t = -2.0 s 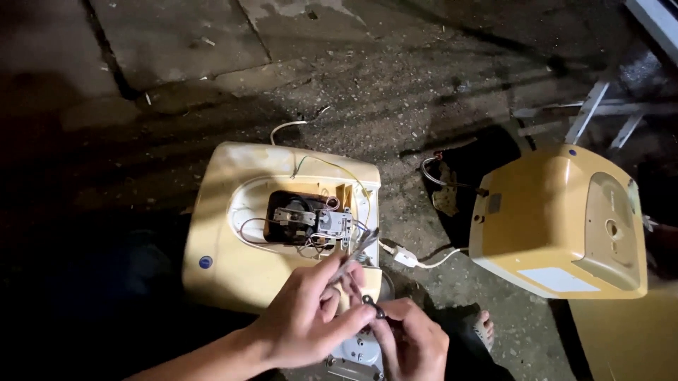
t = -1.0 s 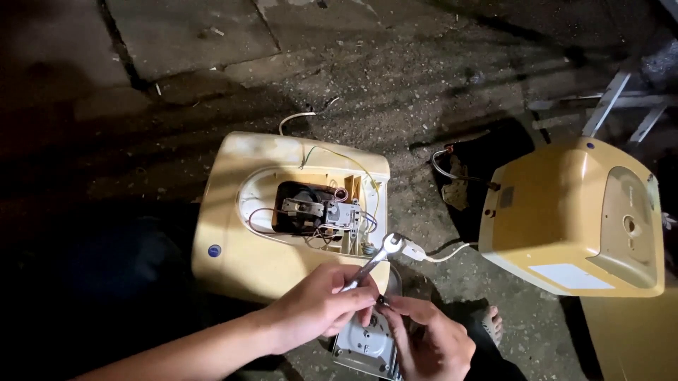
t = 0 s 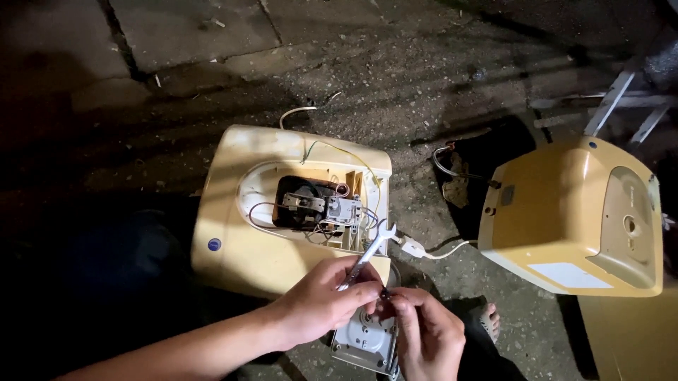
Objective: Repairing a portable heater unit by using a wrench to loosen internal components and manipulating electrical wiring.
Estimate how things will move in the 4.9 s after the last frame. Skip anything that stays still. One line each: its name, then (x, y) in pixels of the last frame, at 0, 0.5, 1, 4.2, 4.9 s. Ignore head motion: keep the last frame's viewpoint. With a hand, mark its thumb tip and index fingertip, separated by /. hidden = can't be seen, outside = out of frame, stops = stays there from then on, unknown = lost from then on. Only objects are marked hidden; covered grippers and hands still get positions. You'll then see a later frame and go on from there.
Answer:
silver combination wrench: (364, 259) (371, 267) (374, 269) (377, 246) (381, 253)
small black cable clamp with screws: (386, 294) (390, 306) (391, 301) (394, 277) (391, 273)
left hand: (383, 289)/(375, 297) (383, 296)/(381, 300) (384, 292)/(383, 302) (385, 277)/(383, 275) (385, 270)/(369, 269)
right hand: (397, 298)/(386, 299) (405, 284)/(394, 330) (402, 291)/(383, 320) (415, 266)/(386, 277) (400, 280)/(393, 270)

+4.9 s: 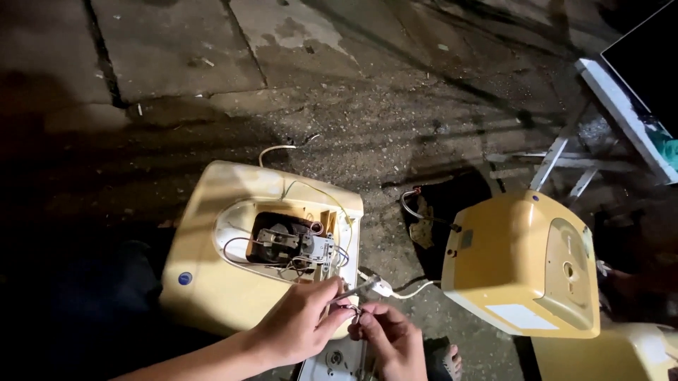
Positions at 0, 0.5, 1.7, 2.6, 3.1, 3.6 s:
silver combination wrench: (349, 293) (352, 302) (321, 226) (331, 233) (251, 209) (231, 220)
small black cable clamp with screws: (357, 312) (357, 313) (336, 278) (335, 278) (337, 280) (348, 277)
left hand: (351, 310)/(337, 308) (347, 314)/(333, 313) (320, 240)/(321, 220) (327, 240)/(328, 233) (242, 219)/(238, 224) (222, 231)/(225, 220)
right hand: (365, 319)/(359, 310) (362, 320)/(351, 311) (343, 280)/(341, 275) (342, 280)/(339, 280) (342, 280)/(340, 280) (351, 274)/(344, 280)

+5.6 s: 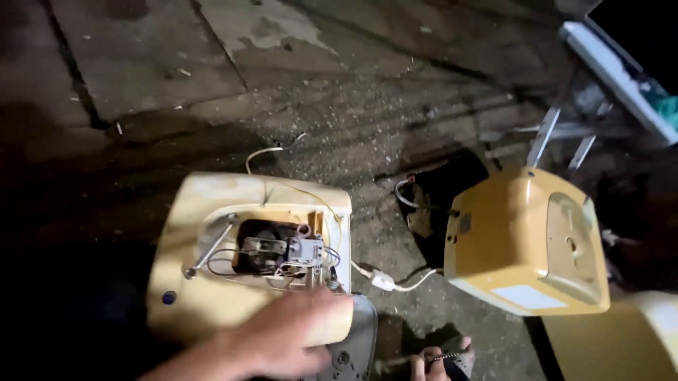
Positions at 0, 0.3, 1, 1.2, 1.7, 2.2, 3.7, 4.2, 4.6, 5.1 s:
small black cable clamp with screws: (334, 279) (334, 279) (322, 277) (323, 280) (324, 280) (327, 281) hidden hidden (342, 290) (342, 290)
screwdriver with translucent handle: (436, 359) (391, 334) (278, 272) (276, 274) (282, 270) (294, 286) (360, 276) (371, 260) (381, 247) (379, 268)
left hand: (331, 343)/(353, 299) (356, 364)/(381, 323) (269, 292)/(278, 257) (269, 291)/(282, 254) (267, 290)/(276, 266) (275, 296)/(301, 274) (385, 255)/(374, 248) (397, 265)/(384, 257) (396, 265)/(376, 249) (392, 256)/(381, 234)
right hand: (410, 364)/(414, 368) (354, 344)/(355, 326) (330, 274)/(328, 272) (330, 273)/(328, 273) (332, 274)/(331, 274) (335, 275)/(330, 276) (339, 280)/(337, 257) (350, 276)/(352, 254) (358, 272)/(359, 243) (348, 270)/(355, 251)

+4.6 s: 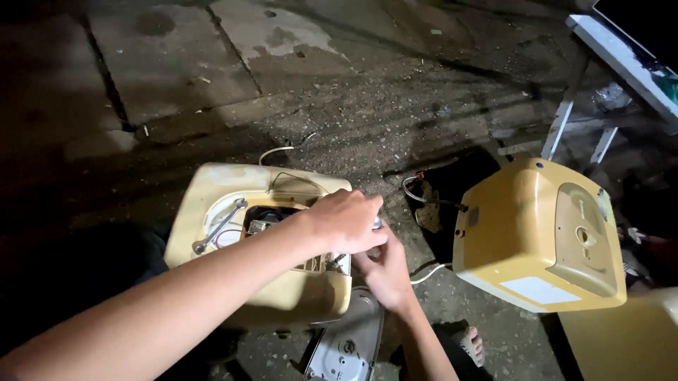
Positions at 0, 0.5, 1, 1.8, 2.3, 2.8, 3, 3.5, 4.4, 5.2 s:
screwdriver with translucent handle: (375, 224) (372, 242) (369, 245) (364, 249) (349, 253) hidden hidden hidden hidden (375, 245)
left hand: (385, 235)/(369, 225) (381, 227)/(374, 210) (383, 239)/(371, 219) (367, 233)/(367, 219) (360, 237)/(364, 234) (369, 227)/(379, 224) (368, 209)/(368, 197) (384, 225)/(378, 194) (379, 238)/(377, 224) (368, 238)/(382, 218)
right hand: (355, 250)/(358, 224) (344, 246)/(352, 229) (338, 256)/(341, 235) (346, 264)/(347, 252) (323, 274)/(338, 258) (331, 273)/(339, 254) (332, 276)/(337, 256) (332, 275)/(336, 255) (348, 255)/(350, 229) (357, 254)/(357, 236)

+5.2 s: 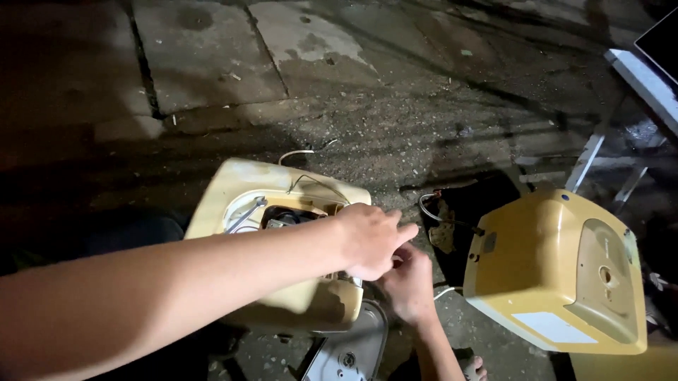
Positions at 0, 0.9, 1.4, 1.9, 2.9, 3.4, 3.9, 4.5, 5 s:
left hand: (389, 253)/(405, 234) (408, 258)/(402, 235) (399, 251)/(393, 240) (359, 248)/(368, 247) (383, 249)/(380, 245) (388, 248)/(390, 242) (394, 236)/(393, 242) (400, 258)/(406, 258) (396, 258)/(398, 254)
right hand: (375, 267)/(376, 249) (381, 259)/(382, 244) (365, 261)/(372, 238) (358, 262)/(359, 258) (357, 258)/(373, 238) (361, 263)/(373, 249) (370, 260)/(378, 253) (370, 260)/(379, 249) (368, 258)/(377, 260)

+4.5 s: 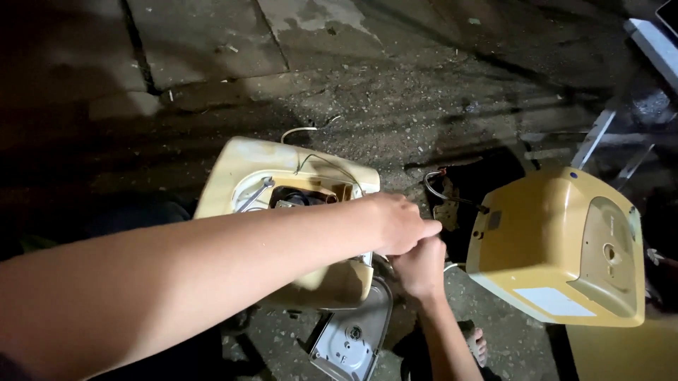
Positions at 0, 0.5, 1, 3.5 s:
left hand: (417, 240)/(421, 239) (414, 240)/(414, 236) (414, 238)/(419, 229) (385, 244)/(388, 238)
right hand: (384, 241)/(392, 230) (382, 239)/(391, 241) (385, 248)/(391, 242) (444, 365)/(445, 360)

